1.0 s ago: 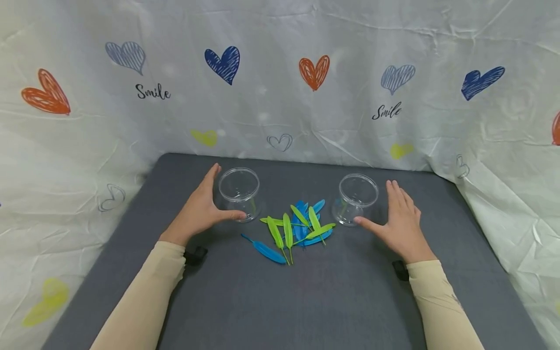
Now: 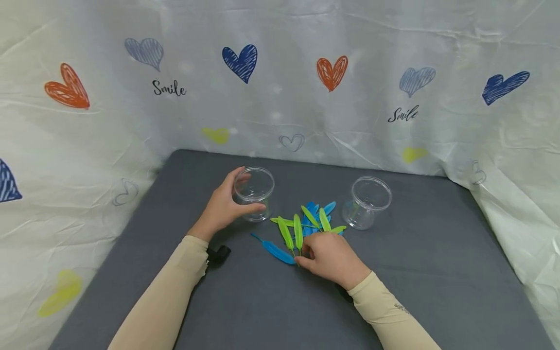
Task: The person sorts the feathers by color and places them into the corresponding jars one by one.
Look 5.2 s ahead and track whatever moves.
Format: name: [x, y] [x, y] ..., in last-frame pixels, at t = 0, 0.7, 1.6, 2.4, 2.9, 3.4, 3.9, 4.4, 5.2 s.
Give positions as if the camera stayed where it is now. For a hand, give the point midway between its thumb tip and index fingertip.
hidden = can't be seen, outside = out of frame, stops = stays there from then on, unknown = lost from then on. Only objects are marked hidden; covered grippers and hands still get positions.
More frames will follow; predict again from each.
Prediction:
green feather: [297, 232] [297, 232] [295, 233] [291, 232] [299, 210] [286, 184] [264, 184] [254, 187] [250, 205]
right hand: [284, 257] [287, 258] [290, 254] [291, 253] [304, 233] [294, 196] [275, 188] [257, 184] [262, 186]

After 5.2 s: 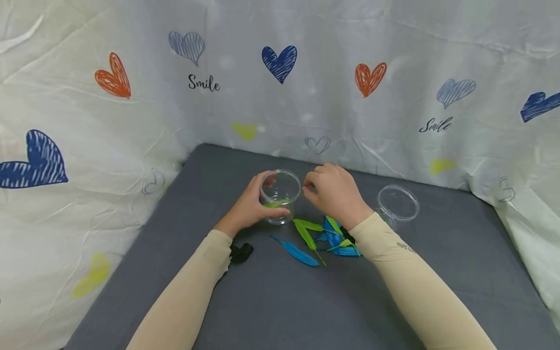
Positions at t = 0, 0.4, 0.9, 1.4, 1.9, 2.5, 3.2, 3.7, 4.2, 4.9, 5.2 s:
green feather: [309, 226] [309, 226] [309, 226] [309, 226] [310, 225] [309, 225] [319, 204] [315, 181] [290, 184] [279, 191] [282, 201]
right hand: [290, 186] [306, 210] [314, 227] [312, 229] [312, 230] [313, 230] [324, 211] [321, 188] [297, 185] [277, 185] [274, 184]

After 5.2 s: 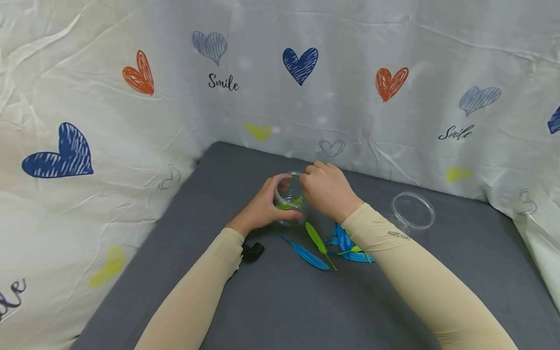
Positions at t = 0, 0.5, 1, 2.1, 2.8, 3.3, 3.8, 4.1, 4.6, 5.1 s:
green feather: [316, 238] [316, 238] [316, 238] [316, 238] [315, 241] [312, 243] [320, 236] [326, 220] [326, 207] [312, 186]
right hand: [288, 186] [302, 186] [315, 216] [312, 256] [318, 260] [319, 259] [329, 252] [333, 240] [333, 223] [325, 196]

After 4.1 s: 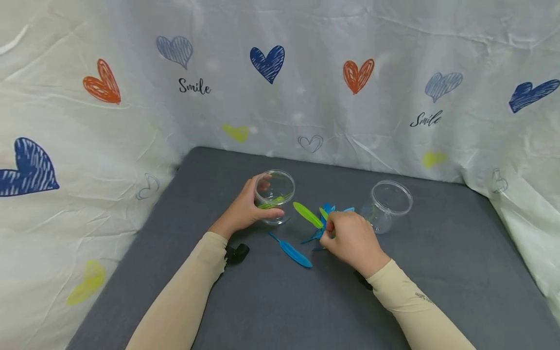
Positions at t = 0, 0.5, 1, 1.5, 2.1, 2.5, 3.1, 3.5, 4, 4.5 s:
green feather: [308, 215] [306, 202] [291, 183] [284, 189] [276, 198] [277, 203] [277, 203] hidden hidden hidden
right hand: [315, 234] [315, 217] [304, 192] [291, 185] [269, 188] [269, 188] [301, 206] [313, 233] [311, 243] [306, 243]

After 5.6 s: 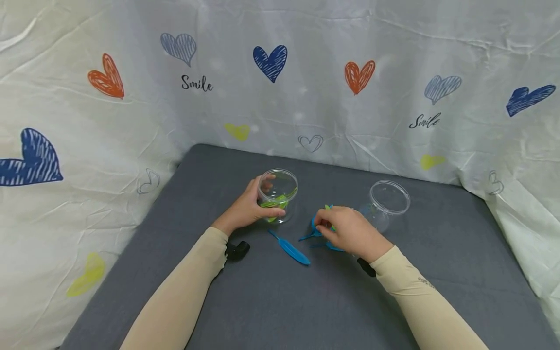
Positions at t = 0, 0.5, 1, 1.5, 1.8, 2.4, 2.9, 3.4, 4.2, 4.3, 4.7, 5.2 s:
green feather: [332, 229] [332, 228] [333, 227] [332, 215] [319, 198] [287, 175] [280, 175] [280, 198] [278, 199] [277, 200] [277, 200] hidden
right hand: [300, 228] [299, 231] [303, 227] [301, 213] [287, 196] [253, 171] [246, 174] [251, 181] [253, 184] [258, 184] [289, 194] [317, 222]

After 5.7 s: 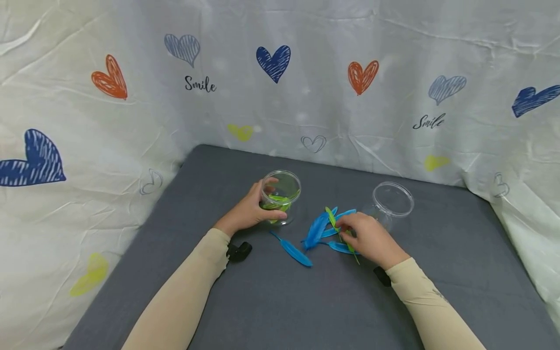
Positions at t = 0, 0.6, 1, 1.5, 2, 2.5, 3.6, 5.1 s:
green feather: [332, 218] [331, 215] [332, 213] [338, 209] hidden hidden [301, 192] [276, 199]
right hand: [320, 229] [318, 234] [318, 233] [316, 231] [315, 231] [315, 226] [277, 190] [263, 189]

